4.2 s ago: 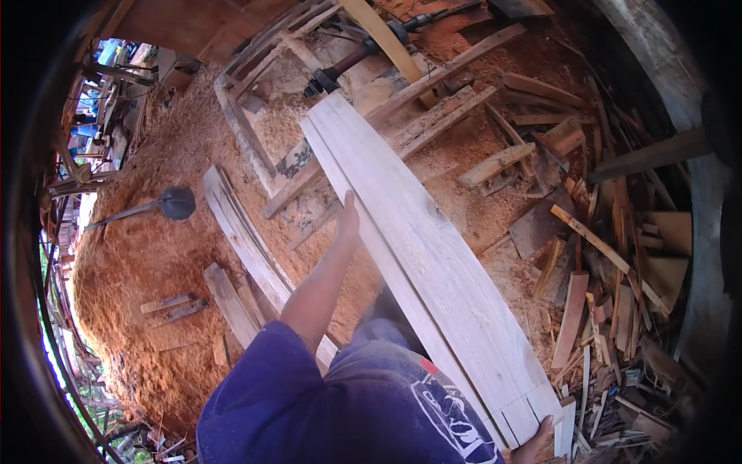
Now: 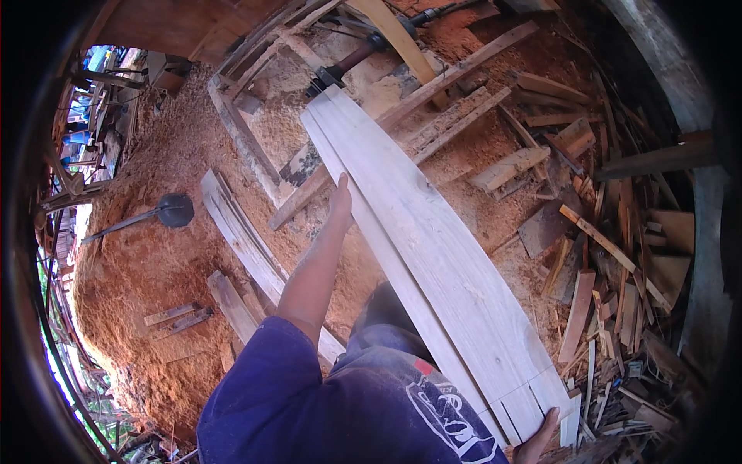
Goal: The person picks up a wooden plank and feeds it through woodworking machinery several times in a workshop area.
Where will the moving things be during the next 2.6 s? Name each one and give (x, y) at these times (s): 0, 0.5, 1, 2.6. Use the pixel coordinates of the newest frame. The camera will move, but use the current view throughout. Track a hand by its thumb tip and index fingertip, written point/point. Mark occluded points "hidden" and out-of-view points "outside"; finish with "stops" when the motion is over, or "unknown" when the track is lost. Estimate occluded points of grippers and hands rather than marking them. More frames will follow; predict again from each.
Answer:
stack of pale curved planks with slotted ends: (431, 249) (431, 248) (464, 283) (473, 270)
left hand: (344, 175)/(353, 180) (343, 175)/(354, 179) (379, 215)/(383, 211) (383, 198)/(383, 197)

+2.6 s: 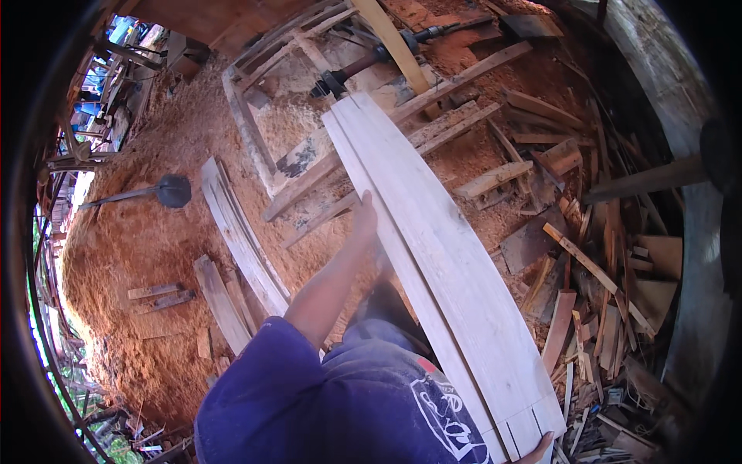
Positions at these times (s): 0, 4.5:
stack of pale curved planks with slotted ends: (443, 264) (429, 241)
left hand: (366, 192)/(367, 193) (356, 176)/(358, 181)

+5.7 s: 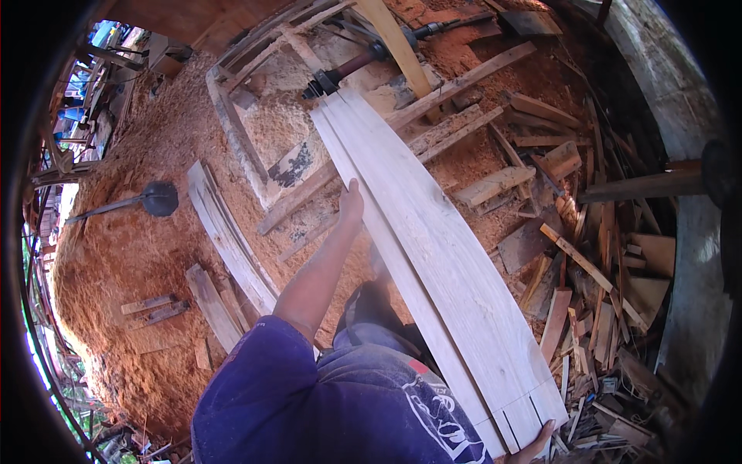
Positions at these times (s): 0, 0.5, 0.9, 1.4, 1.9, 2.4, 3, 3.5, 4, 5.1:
stack of pale curved planks with slotted ends: (434, 252) (432, 248) (431, 247) (432, 247) (443, 265) (438, 263) (434, 254) (430, 251) (430, 247) (428, 245)
right hand: (548, 425)/(545, 415) (547, 422)/(546, 414) (547, 423)/(545, 416) (554, 417)/(543, 399) (548, 432)/(546, 422) (545, 425)/(540, 413) (545, 420)/(537, 409) (548, 415)/(538, 404) (549, 413)/(539, 402) (544, 409)/(539, 402)

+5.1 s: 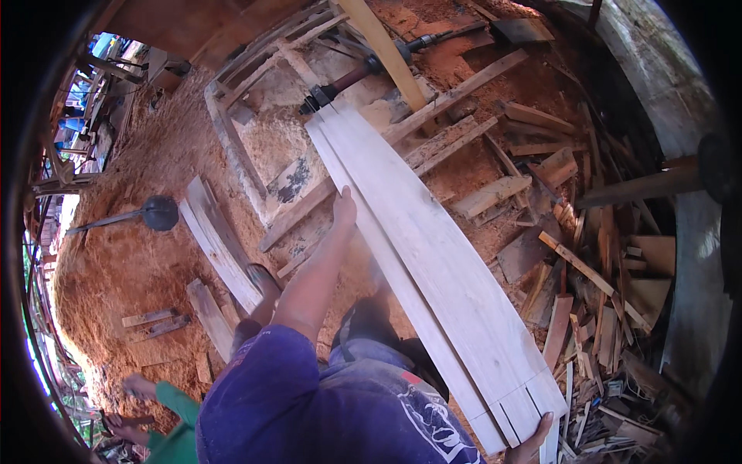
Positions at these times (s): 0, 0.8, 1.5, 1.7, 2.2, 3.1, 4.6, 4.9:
stack of pale curved planks with slotted ends: (427, 258) (428, 257) (439, 287) (435, 285) (422, 315) (466, 453) (524, 442) (524, 442)
left hand: (345, 187)/(350, 191) (348, 188)/(352, 192) (383, 249)/(387, 246) (383, 254)/(393, 245) (399, 265)/(403, 257) (518, 448)/(518, 445) outside outside
right hand: (547, 416)/(542, 410) (543, 416)/(539, 405) (554, 443)/(549, 431) (549, 442)/(541, 428) (512, 446)/(503, 436) outside outside outside

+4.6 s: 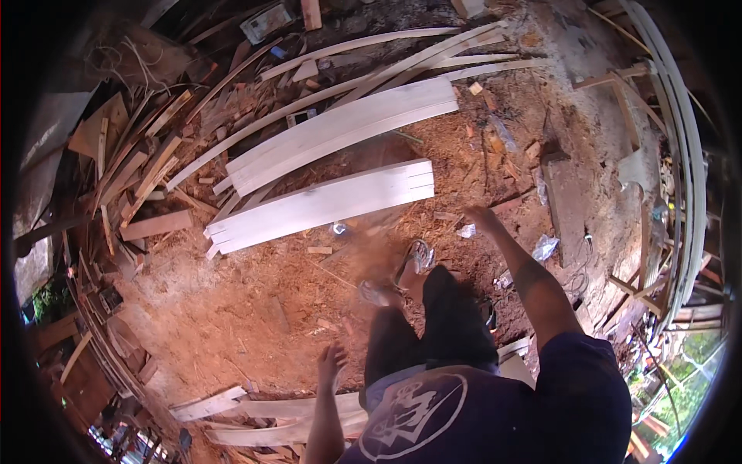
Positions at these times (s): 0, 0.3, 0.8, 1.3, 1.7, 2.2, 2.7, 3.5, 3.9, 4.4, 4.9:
stack of pale curved planks with pencil marks: (342, 131) (342, 131) (342, 131) (361, 142) (351, 135) (301, 148) (228, 258) (200, 388) (167, 384) (124, 351) (109, 348)
left hand: (332, 347)/(337, 346) (352, 332)/(358, 332) (427, 263)/(425, 270) (447, 247)/(452, 254) (414, 232)/(421, 239) (266, 189)/(282, 179) (233, 252)/(249, 236) (211, 418)/(210, 402) (171, 418)/(168, 407) (119, 383)/(117, 374) (102, 366)/(102, 359)
right hand: (465, 210)/(466, 213) (506, 236)/(506, 254) (458, 107)/(460, 119) (458, 88)/(453, 96) (463, 80)/(457, 88) (507, 71)/(515, 81) (382, 298)/(418, 251) (132, 431)/(135, 405) (104, 393)/(108, 375) (80, 343)/(86, 330) (82, 345)/(88, 335)

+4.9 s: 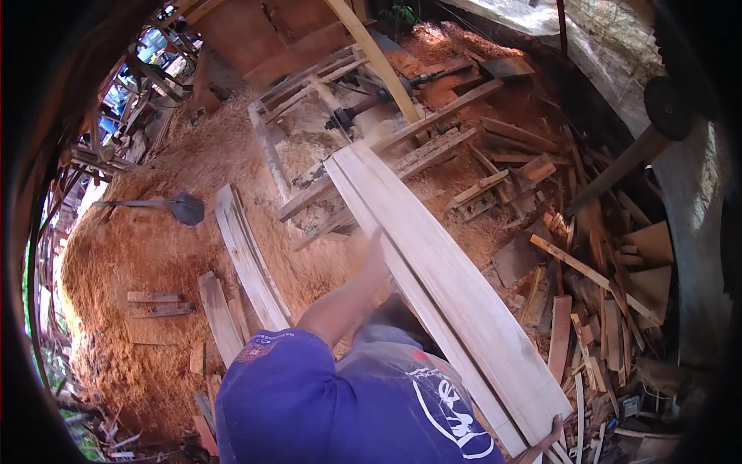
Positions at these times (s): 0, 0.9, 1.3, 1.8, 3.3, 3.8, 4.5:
stack of pale curved planks with pencil marks: (443, 292) (418, 245) (414, 242) (414, 236) (410, 226) (407, 224) (404, 224)
left hand: (383, 226)/(397, 223) (358, 198)/(362, 201) (352, 196)/(354, 199) (354, 193)/(359, 197) (350, 187)/(357, 192) stops
right hand: (563, 419)/(555, 401) (558, 379)/(546, 376) (554, 382)/(545, 379) (557, 362)/(542, 361) (557, 343)/(546, 350) (552, 338)/(542, 345) (547, 340)/(538, 345)

